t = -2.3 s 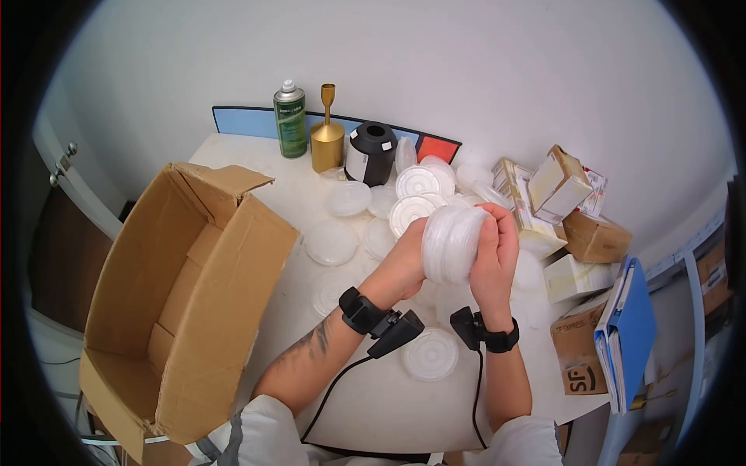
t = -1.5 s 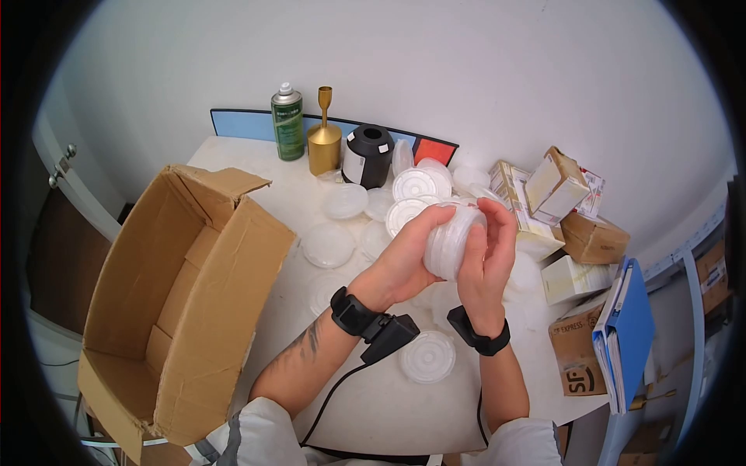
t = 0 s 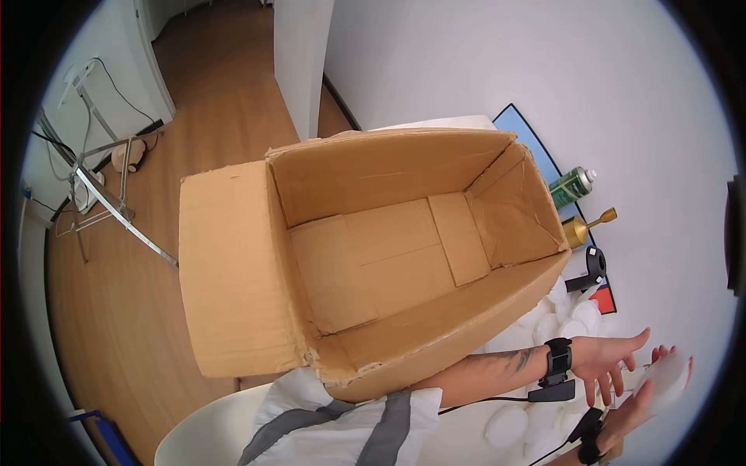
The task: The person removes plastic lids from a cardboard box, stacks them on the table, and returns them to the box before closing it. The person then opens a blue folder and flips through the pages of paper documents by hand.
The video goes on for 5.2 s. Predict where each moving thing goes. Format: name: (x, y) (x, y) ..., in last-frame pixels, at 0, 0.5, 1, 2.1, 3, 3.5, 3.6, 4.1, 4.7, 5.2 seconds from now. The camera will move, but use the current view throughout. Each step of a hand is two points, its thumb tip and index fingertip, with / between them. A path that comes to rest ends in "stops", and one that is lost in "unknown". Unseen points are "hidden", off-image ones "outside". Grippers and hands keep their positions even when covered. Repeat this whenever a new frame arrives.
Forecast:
stack of clear plastic lids: (664, 380) (343, 243) (361, 243) (378, 229) stops
stack of clear plastic lids: hidden hidden hidden (580, 339) (590, 375) (596, 377) (596, 376) (601, 351) (630, 404) (454, 243)
left hand: (644, 347)/(616, 372) (570, 303)/(547, 297) (509, 264)/(499, 237) (572, 352)/(578, 338) (620, 384)/(605, 374) (618, 374)/(614, 372) (615, 380)/(615, 364) (616, 362)/(616, 342) (629, 357)/(616, 361) (595, 363)/(599, 356)
right hand: (647, 378)/(682, 353) (340, 286)/(349, 201) (358, 258)/(378, 252) (625, 368)/(632, 365) (603, 422)/(608, 407) (620, 407)/(617, 391) (618, 405)/(615, 391) (562, 421)/(591, 405) (609, 411)/(636, 400) (468, 287)/(489, 227)

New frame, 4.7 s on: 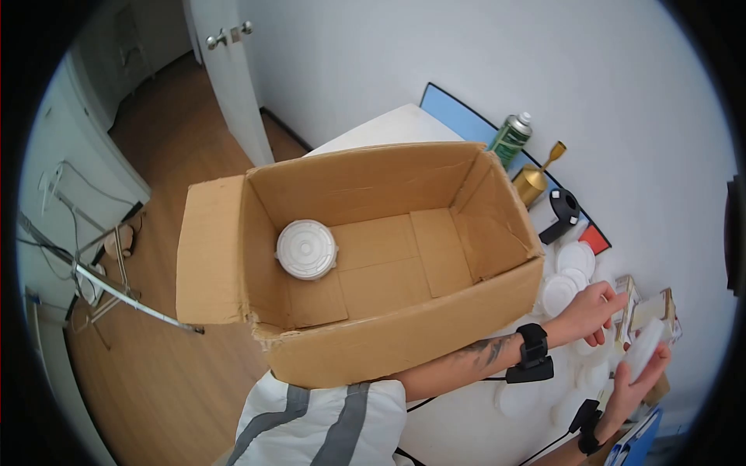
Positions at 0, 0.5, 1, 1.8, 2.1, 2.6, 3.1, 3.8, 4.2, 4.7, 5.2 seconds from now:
stack of clear plastic lids: (645, 349) (378, 237) (360, 237) (370, 240) stops
stack of clear plastic lids: hidden hidden hidden (522, 393) (522, 392) (532, 395) (629, 393) (613, 367) stops
left hand: (625, 296)/(614, 304) (588, 314)/(592, 305) (583, 312)/(590, 304) (550, 357)/(554, 346) (550, 370)/(561, 343) (563, 355)/(569, 326) (616, 330)/(610, 336) (634, 347)/(621, 351) (634, 343)/(619, 349) (634, 342)/(617, 355) (632, 346)/(611, 361)
right hand: (621, 364)/(653, 341) (392, 276)/(396, 212) (393, 279)/(392, 261) (508, 413)/(540, 398) (502, 411)/(536, 396) (509, 411)/(544, 398) (597, 388)/(643, 396) (585, 379)/(622, 373) (588, 378)/(622, 370) (588, 378)/(618, 370) (576, 371)/(615, 354)

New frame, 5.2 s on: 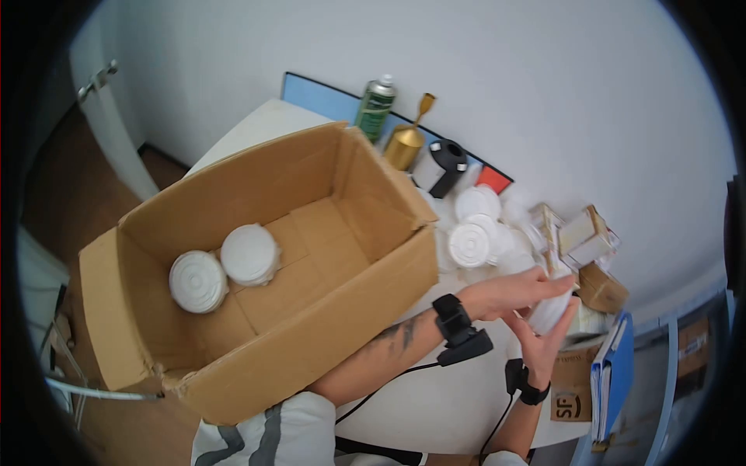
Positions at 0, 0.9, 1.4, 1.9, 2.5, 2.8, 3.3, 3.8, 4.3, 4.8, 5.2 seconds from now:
stack of clear plastic lids: (550, 303) (296, 221) (298, 225) (313, 225) stops
stack of clear plastic lids: hidden hidden hidden hidden (552, 263) (588, 282) (564, 265) (420, 202) (225, 305) (244, 312) (236, 313)
stack of clear plastic lids: hidden hidden hidden (483, 231) (505, 240) (524, 263) (507, 256) hidden hidden hidden hidden
left hand: (566, 278)/(549, 296) (443, 219)/(444, 220) (483, 243)/(478, 216) (485, 266)/(490, 224) (508, 260)/(493, 208) (534, 263)/(514, 248) (510, 254)/(507, 238) (527, 252)/(526, 237) (484, 233)/(482, 219) (474, 227)/(470, 213) (481, 228)/(476, 215)
right hand: (512, 318)/(551, 288) (305, 250)/(300, 200) (312, 259)/(318, 212) (521, 249)/(546, 228) (537, 283)/(568, 240) (620, 288)/(586, 245) (579, 273)/(568, 236) (408, 278)/(447, 165) (221, 315)/(245, 272) (257, 330)/(265, 300) (236, 323)/(242, 292)

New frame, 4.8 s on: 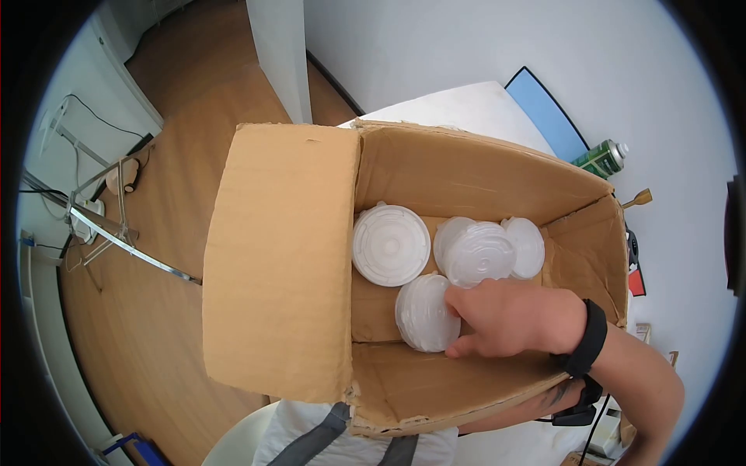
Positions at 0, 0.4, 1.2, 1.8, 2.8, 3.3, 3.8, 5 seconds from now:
stack of clear plastic lids: hidden hidden (668, 376) (675, 391) (493, 322) (505, 311) stops
stack of clear plastic lids: hidden hidden hidden hidden hidden (664, 395) (618, 349) (661, 376)
left hand: (628, 330)/(626, 315) (630, 335)/(628, 318) (679, 355)/(679, 344) (657, 390)/(678, 372) (562, 372)/(567, 372) (555, 390)/(563, 385) (543, 400)/(576, 383) (679, 359)/(670, 360)
right hand: (445, 346)/(461, 313) (429, 331)/(451, 298) (670, 379)/(689, 354) (682, 402)/(693, 381) (508, 326)/(506, 299) (700, 319)/(695, 277) (598, 360)/(627, 347) (638, 390)/(669, 374)

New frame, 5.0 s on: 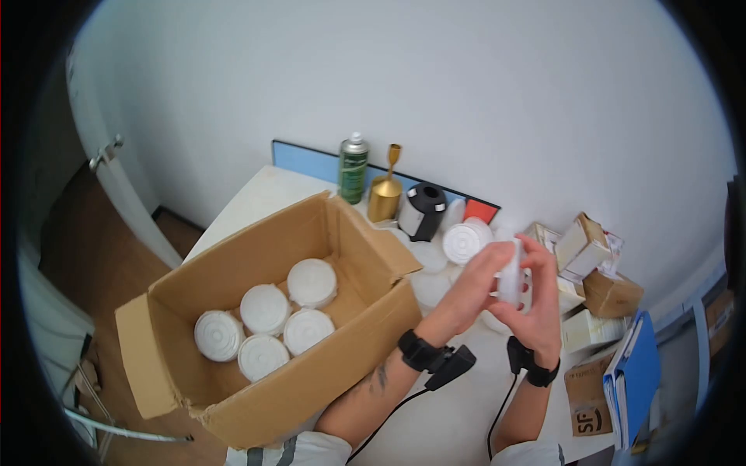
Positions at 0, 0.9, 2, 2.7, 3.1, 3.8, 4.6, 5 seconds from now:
stack of clear plastic lids: (509, 273) (197, 324) (214, 326) stops
stack of clear plastic lids: hidden hidden hidden (500, 347) (469, 374) (478, 362) (501, 271) (518, 281)
left hand: (507, 244)/(522, 247) (445, 228)/(460, 215) (512, 272)/(516, 264) (498, 314)/(507, 300) (507, 317)/(511, 309) (509, 318)/(511, 309) (519, 261)/(509, 239) (520, 277)/(515, 249)
right hand: (488, 307)/(522, 262) (214, 346)/(186, 309) (436, 227)/(445, 192) (510, 365)/(511, 336) (464, 400)/(493, 360) (479, 381)/(501, 358) (571, 314)/(550, 293) (525, 292)/(543, 268)

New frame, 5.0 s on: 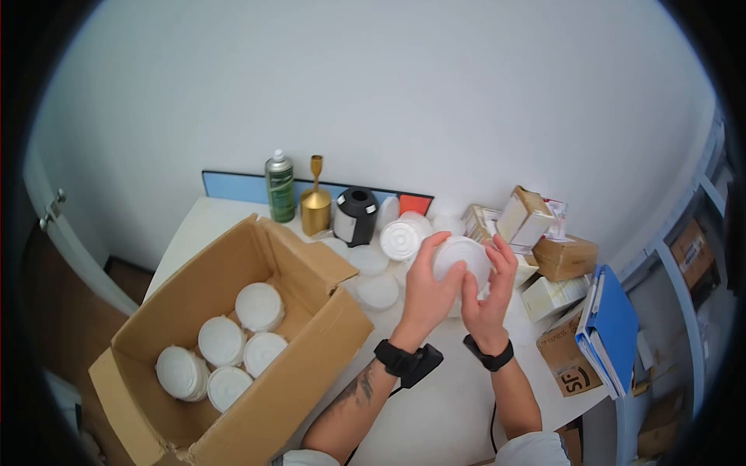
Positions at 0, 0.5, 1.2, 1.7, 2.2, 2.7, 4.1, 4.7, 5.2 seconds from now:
stack of clear plastic lids: (462, 266) (480, 171) (220, 332) stops
stack of clear plastic lids: hidden hidden hidden hidden (497, 345) (496, 349) (479, 277) (473, 294) (484, 293)
left hand: (459, 262)/(449, 236) (408, 230)/(429, 243) (373, 234)/(377, 237) (361, 261)/(363, 258) (469, 286)/(466, 284) (479, 318)/(473, 312) (497, 292)/(469, 247) (470, 260)/(464, 258) (443, 243)/(481, 256)
right hand: (468, 276)/(482, 249) (423, 250)/(448, 171) (216, 364)/(192, 331) (230, 324)/(202, 288) (486, 362)/(504, 329) (476, 363)/(497, 332) (500, 288)/(458, 278) (460, 323)/(459, 292) (463, 326)/(484, 300)

